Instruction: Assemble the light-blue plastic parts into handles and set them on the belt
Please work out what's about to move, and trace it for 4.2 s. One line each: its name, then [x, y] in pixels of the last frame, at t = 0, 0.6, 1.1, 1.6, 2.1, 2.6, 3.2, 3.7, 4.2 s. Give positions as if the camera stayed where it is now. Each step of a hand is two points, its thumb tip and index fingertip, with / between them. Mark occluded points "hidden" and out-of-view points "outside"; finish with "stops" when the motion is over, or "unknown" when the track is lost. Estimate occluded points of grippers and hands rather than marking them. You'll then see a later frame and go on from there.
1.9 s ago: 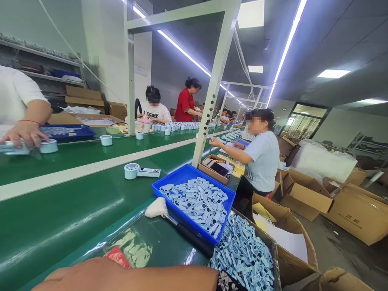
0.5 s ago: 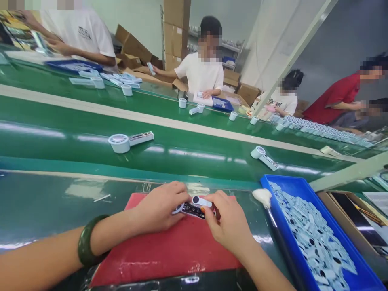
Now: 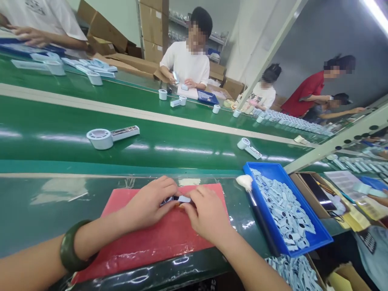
light-blue handheld fan body: [176, 201] [184, 212] [188, 219] [193, 221] [203, 144] [198, 145] stops
light-blue handheld fan body: [112, 136] [112, 136] [112, 136] [112, 136] [112, 136] [155, 131] [188, 220] [180, 218] [194, 225]
light-blue handle cover with black dot: [183, 199] [186, 209] [183, 213] [184, 214] hidden hidden hidden hidden hidden
light-blue handle cover with black dot: hidden hidden hidden hidden hidden [258, 170] [190, 206] [189, 212] [188, 218]
left hand: [177, 198]/[180, 200] [176, 213]/[180, 214] [178, 215]/[183, 213] [176, 218]/[180, 213] [187, 137]/[192, 141] [141, 138]/[137, 139] [183, 217]/[185, 204] [185, 216]/[184, 216] [184, 219]/[188, 219]
right hand: [186, 203]/[185, 203] [185, 216]/[179, 204] [184, 218]/[180, 204] [183, 222]/[183, 203] [266, 183]/[263, 176] [260, 173]/[253, 167] [195, 209]/[193, 208] [192, 213]/[188, 213] [190, 220]/[184, 212]

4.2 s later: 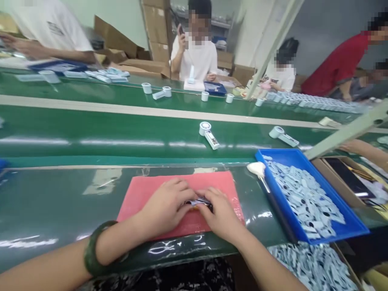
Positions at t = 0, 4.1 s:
light-blue handheld fan body: [195, 203] [214, 137]
left hand: [193, 203]/[197, 203] [177, 189]/[173, 190]

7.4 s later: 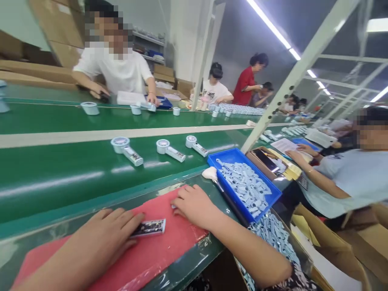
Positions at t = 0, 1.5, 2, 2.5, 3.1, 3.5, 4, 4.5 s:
light-blue handheld fan body: hidden [112, 269] [130, 198] [140, 158] stops
light-blue handle cover with black dot: [174, 206] [133, 253] hidden hidden hidden hidden hidden hidden
light-blue handle cover with black dot: hidden hidden hidden [228, 165] [175, 190] [168, 185] [174, 192] [174, 191]
right hand: [172, 210]/[176, 206] [139, 258]/[128, 242] [226, 190]/[221, 183] [231, 167]/[231, 166] [180, 192]/[175, 192] [171, 188]/[168, 188] [172, 196]/[172, 192] [167, 194]/[174, 191]

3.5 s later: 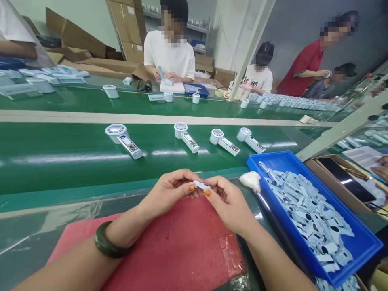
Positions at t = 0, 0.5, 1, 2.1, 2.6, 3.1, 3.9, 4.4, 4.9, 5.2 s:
light-blue handle cover with black dot: [201, 185] [207, 195] [208, 196] [207, 197] [206, 196] [206, 197] [208, 199] [209, 195] [205, 193] [206, 189]
left hand: [200, 185]/[199, 186] [206, 196]/[207, 197] [206, 197]/[206, 197] [208, 198]/[206, 199] [209, 199]/[206, 200] [210, 200]/[207, 200] [206, 193]/[206, 193] [205, 192]/[208, 188] [205, 195]/[206, 188] [203, 190]/[205, 187]
right hand: [205, 191]/[201, 188] [203, 198]/[205, 194] [200, 199]/[208, 194] [204, 202]/[208, 197] [203, 204]/[208, 198] [204, 205]/[207, 198] [207, 198]/[208, 201] [210, 195]/[207, 201] [207, 197]/[204, 197] [210, 195]/[204, 192]

